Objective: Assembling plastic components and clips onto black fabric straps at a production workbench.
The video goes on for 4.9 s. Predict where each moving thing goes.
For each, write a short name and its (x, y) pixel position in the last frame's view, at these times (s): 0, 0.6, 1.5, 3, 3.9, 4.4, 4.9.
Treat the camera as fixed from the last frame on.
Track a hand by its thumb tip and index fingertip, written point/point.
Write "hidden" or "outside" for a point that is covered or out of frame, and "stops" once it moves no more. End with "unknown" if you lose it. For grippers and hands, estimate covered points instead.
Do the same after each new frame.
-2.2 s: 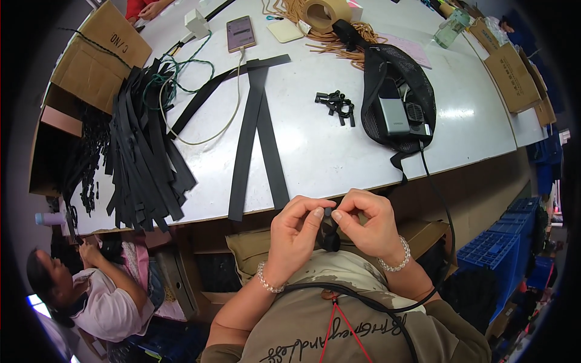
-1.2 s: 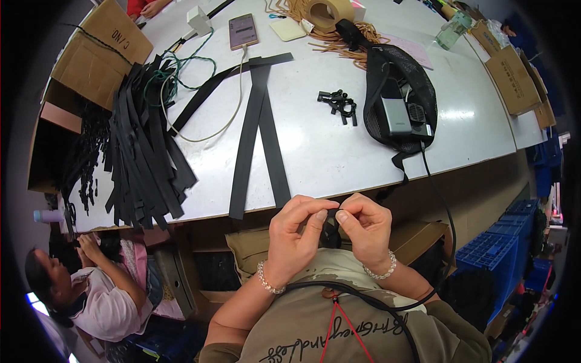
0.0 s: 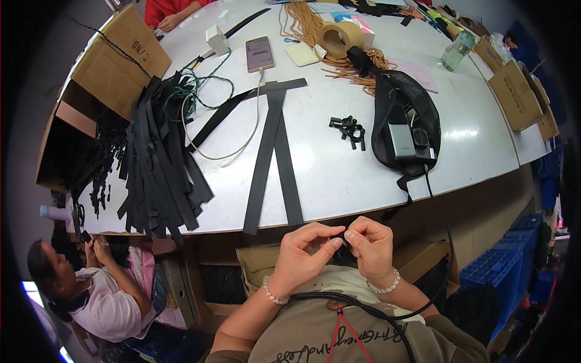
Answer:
black fabric strap: (343, 252) (338, 239) (340, 242) (341, 250) (338, 249) (335, 246) (334, 246)
left hand: (340, 243)/(343, 232) (333, 234)/(330, 219) (339, 239)/(327, 228) (341, 237)/(340, 233) (333, 239)/(334, 228) (325, 229)/(326, 228) (324, 227)/(326, 226)
right hand: (349, 236)/(350, 240) (342, 235)/(341, 230) (344, 230)/(338, 220) (351, 230)/(348, 223) (345, 237)/(343, 235) (336, 229)/(335, 229) (335, 227)/(333, 228)

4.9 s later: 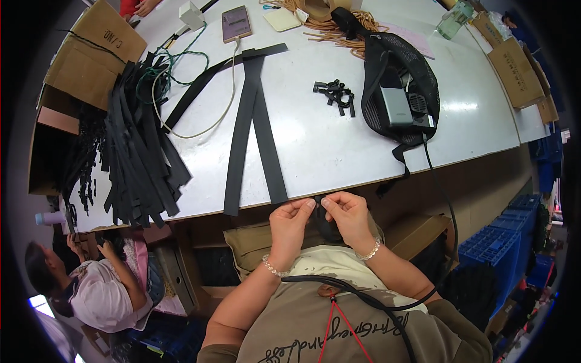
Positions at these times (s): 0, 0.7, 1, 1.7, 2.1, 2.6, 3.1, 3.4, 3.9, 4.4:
black fabric strap: (324, 223) (326, 221) (328, 224) (327, 238) (326, 242) (322, 248) (325, 240) (325, 247) (322, 244) (317, 227)
small black plastic clip: (319, 201) (321, 202) (323, 211) hidden hidden hidden hidden hidden hidden (322, 224)
left hand: (312, 202)/(314, 202) (315, 211)/(316, 207) (318, 219)/(316, 213) (325, 235)/(324, 215) (325, 252)/(323, 230) (318, 243)/(320, 230) (319, 237)/(320, 221) (321, 245)/(322, 228) (317, 237)/(318, 221) (315, 233)/(314, 223)
right hand: (324, 202)/(323, 203) (329, 203)/(327, 201) (334, 212)/(332, 208) (326, 245)/(336, 242) (328, 240)/(335, 246) (326, 242)/(336, 244) (326, 237)/(334, 239) (325, 241)/(334, 242) (323, 238)/(330, 237) (336, 226)/(327, 209)

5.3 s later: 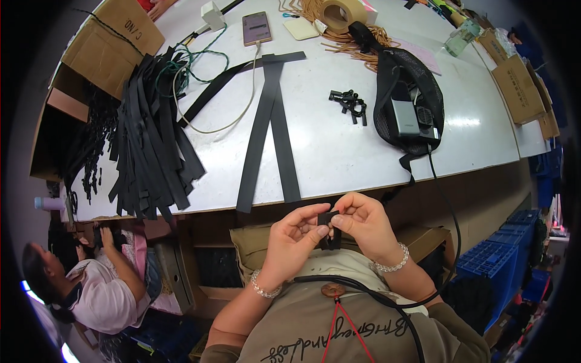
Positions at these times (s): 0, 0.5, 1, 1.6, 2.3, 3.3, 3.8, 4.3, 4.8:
black fabric strap: (330, 231) (330, 234) (327, 237) (326, 242) (328, 234) (327, 226) (320, 214) (320, 218) (320, 222)
left hand: (327, 228)/(328, 210) (325, 228)/(327, 212) (325, 229)/(325, 215) (321, 227)/(326, 217) (323, 226)/(329, 216) (322, 222)/(321, 210) (319, 216)/(315, 205) (312, 218)/(310, 210) (315, 220)/(315, 214)
right hand: (337, 219)/(338, 216) (326, 229)/(339, 240) (330, 229)/(334, 234) (325, 235)/(339, 242) (329, 234)/(341, 237) (328, 222)/(329, 227) (336, 205)/(323, 192) (324, 228)/(321, 206) (326, 223)/(322, 208)

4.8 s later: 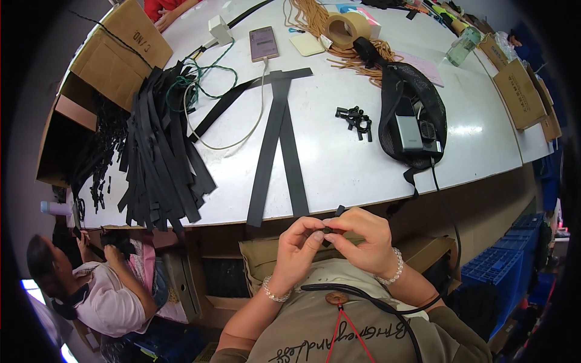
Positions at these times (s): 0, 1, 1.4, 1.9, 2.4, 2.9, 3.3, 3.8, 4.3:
black fabric strap: (328, 236) (322, 253) (321, 248) (329, 254) (329, 245) (334, 244) (336, 245) (339, 246) (337, 240)
small black plastic clip: (327, 231) (332, 237) (332, 235) (335, 228) (338, 220) (334, 228) (339, 227) (340, 229) (335, 227)
left hand: (323, 234)/(323, 228) (332, 246)/(336, 244) (330, 242)/(334, 243) (339, 248)/(348, 244) (329, 236)/(335, 231) (330, 237)/(329, 227) (331, 237)/(330, 230) stops
right hand: (333, 237)/(330, 223) (341, 236)/(335, 230) (344, 237)/(335, 231) (342, 239)/(336, 231) (344, 221)/(336, 213) (340, 232)/(333, 221) stops

